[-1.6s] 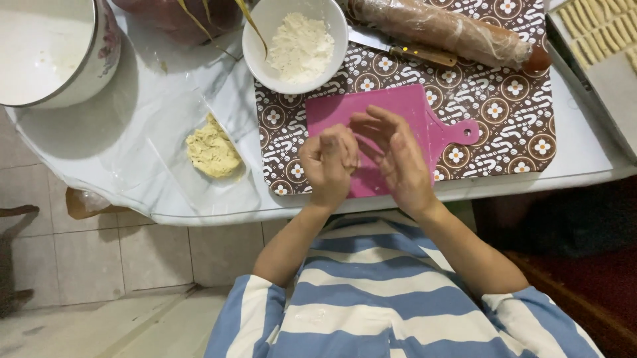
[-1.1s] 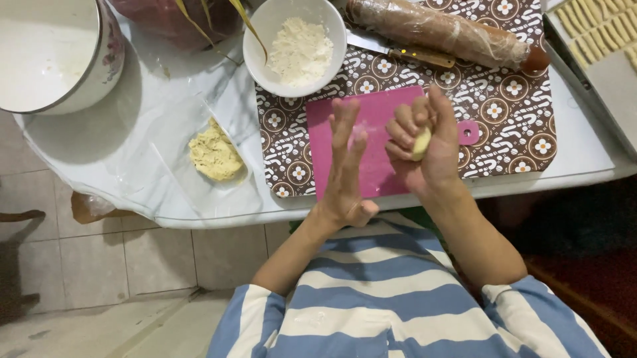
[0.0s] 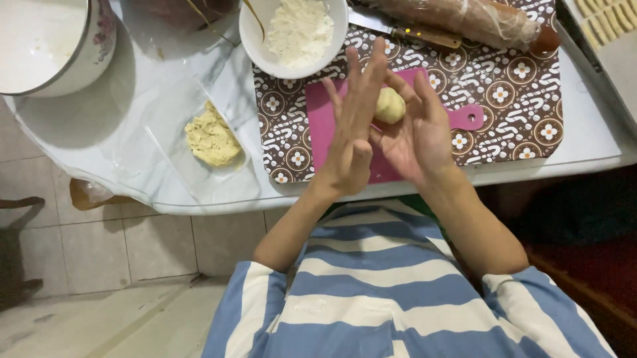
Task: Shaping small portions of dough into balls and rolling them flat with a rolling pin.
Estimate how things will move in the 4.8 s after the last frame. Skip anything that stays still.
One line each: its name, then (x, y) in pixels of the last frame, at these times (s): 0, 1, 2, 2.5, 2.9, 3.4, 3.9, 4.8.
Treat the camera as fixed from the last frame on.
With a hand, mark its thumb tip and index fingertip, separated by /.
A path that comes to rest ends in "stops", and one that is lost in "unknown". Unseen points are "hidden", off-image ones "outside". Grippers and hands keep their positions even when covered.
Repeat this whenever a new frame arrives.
small dough ball: (389, 105) (347, 142) (358, 138) (377, 147) (411, 142) (343, 140) (411, 108) (357, 136)
left hand: (354, 145)/(382, 62) (321, 100)/(350, 134) (333, 96)/(373, 103) (392, 168)/(399, 127) (366, 152)/(374, 89) (315, 101)/(349, 126) (363, 183)/(377, 108) (344, 145)/(377, 109)
right hand: (419, 73)/(378, 78) (394, 117)/(381, 94) (350, 174)/(352, 129) (400, 100)/(363, 105) (423, 105)/(400, 138) (383, 131)/(375, 102) (433, 78)/(404, 93) (397, 97)/(356, 98)

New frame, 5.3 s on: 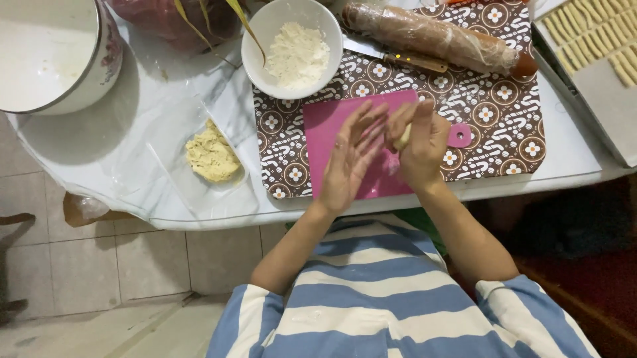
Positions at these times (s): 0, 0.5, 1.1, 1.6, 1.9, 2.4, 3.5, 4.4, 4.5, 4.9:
small dough ball: (403, 137) (337, 152) (405, 127) (334, 160) (338, 155) (322, 169) (317, 152) (355, 167) (360, 169) (381, 169)
white bowl of flour: (292, 48) (292, 48) (292, 48) (292, 48) (292, 48) (253, 58) (199, 81) stops
left hand: (338, 135)/(367, 100) (314, 112)/(338, 146) (343, 148)/(357, 99) (324, 120)/(339, 149) (344, 154)/(345, 139) (343, 172)/(343, 167) (323, 154)/(325, 133) (315, 131)/(328, 86) (340, 149)/(357, 110) (345, 156)/(382, 129)
right hand: (425, 111)/(388, 137) (405, 118)/(375, 99) (421, 89)/(400, 124) (372, 106)/(372, 76) (338, 61)/(333, 61) (299, 70)/(284, 59) (256, 70)/(248, 63) (354, 203)/(333, 147) (369, 176)/(346, 110) (386, 166)/(372, 94)

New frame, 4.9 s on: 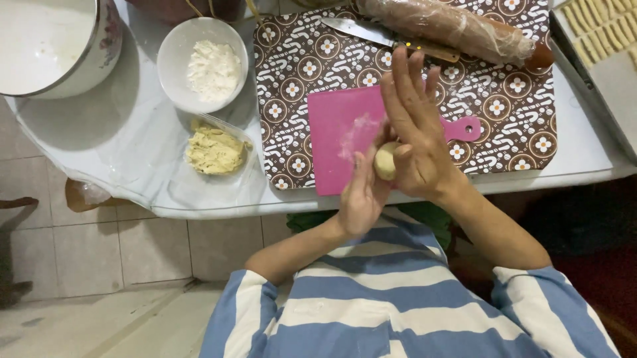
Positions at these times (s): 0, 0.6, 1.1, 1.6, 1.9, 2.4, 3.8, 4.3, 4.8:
small dough ball: (387, 161) hidden hidden hidden (382, 172) (397, 172) (358, 172) (361, 170) (369, 173)
left hand: (351, 147)/(389, 119) (354, 149)/(386, 118) (335, 123)/(391, 97) (326, 130)/(386, 97) (334, 155)/(381, 120) (351, 163)/(392, 124) (311, 131)/(373, 87) (318, 121)/(381, 85) (319, 124)/(374, 80)
right hand: (394, 159)/(381, 81) (367, 250)/(325, 156) (366, 226)/(331, 146) (371, 234)/(321, 160) (396, 177)/(363, 96) (422, 171)/(389, 82) (378, 233)/(343, 179) (371, 247)/(334, 191) (379, 272)/(332, 209)

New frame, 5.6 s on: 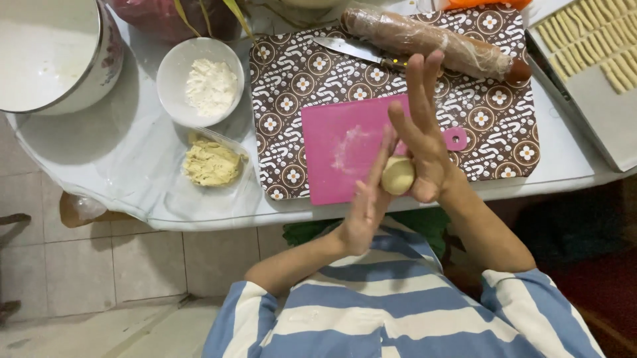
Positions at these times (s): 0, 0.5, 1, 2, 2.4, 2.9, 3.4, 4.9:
small dough ball: (397, 175) (389, 161) (377, 163) (365, 139) stops
pink cutting board: (363, 150) (363, 150) (363, 150) (363, 150) (364, 140) stops
knife with wooden handle: (378, 59) (378, 59) (378, 59) (378, 59) (378, 59) (378, 59) (378, 59) (318, 50)
left hand: (352, 173)/(392, 135) (336, 159)/(378, 113) (331, 164)/(372, 109) (347, 186)/(344, 152) (361, 197)/(353, 159) (361, 202)/(349, 133) (378, 178)/(369, 123) (375, 150)/(376, 122)
right hand: (420, 204)/(393, 114) (426, 170)/(395, 76) (393, 193)/(375, 108) (369, 164)/(364, 121) (415, 155)/(412, 121) (413, 154)/(411, 126) (431, 127)/(434, 94) (332, 59)/(327, 40)

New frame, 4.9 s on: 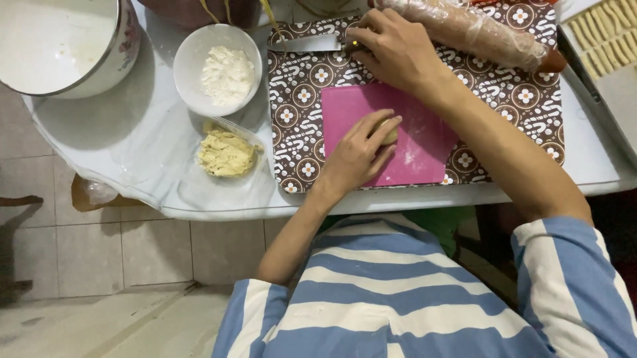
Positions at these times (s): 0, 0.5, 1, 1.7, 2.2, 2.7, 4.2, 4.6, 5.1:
small dough ball: (388, 132) (390, 134) (389, 132) hidden hidden hidden (383, 149) stops
plastic-wrapped wooden rolling pin: (466, 30) (463, 35) (483, 50) (409, 126) (390, 135) (400, 137) (380, 134) stops
left hand: (394, 147)/(398, 118) (396, 146)/(400, 119) (396, 142)/(395, 105) (311, 126)/(316, 125) (381, 166)/(386, 109) (318, 117)/(328, 130) (334, 113)/(315, 141) stops
right hand: (354, 52)/(350, 32) (487, 74)/(507, 17) (495, 73)/(515, 35) (457, 151)/(450, 97) (441, 159)/(439, 107) (451, 166)/(451, 96) (420, 149)/(426, 111) (419, 144)/(423, 112) (404, 136)/(409, 110)

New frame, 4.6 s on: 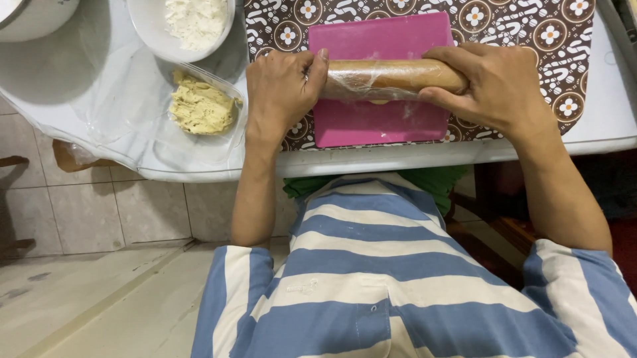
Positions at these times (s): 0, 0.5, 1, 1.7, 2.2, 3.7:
plastic-wrapped wooden rolling pin: (374, 79) (375, 79) (373, 76) (372, 81) (375, 91) (377, 95)
left hand: (323, 53)/(303, 90) (326, 53)/(303, 92) (322, 53)/(305, 92) (317, 61)/(309, 76) (322, 84)/(319, 66) (330, 88)/(318, 54)
right hand: (420, 93)/(428, 54) (403, 83)/(411, 51) (420, 90)/(429, 53) (412, 93)/(429, 58) (403, 114)/(428, 69) (434, 105)/(431, 58)

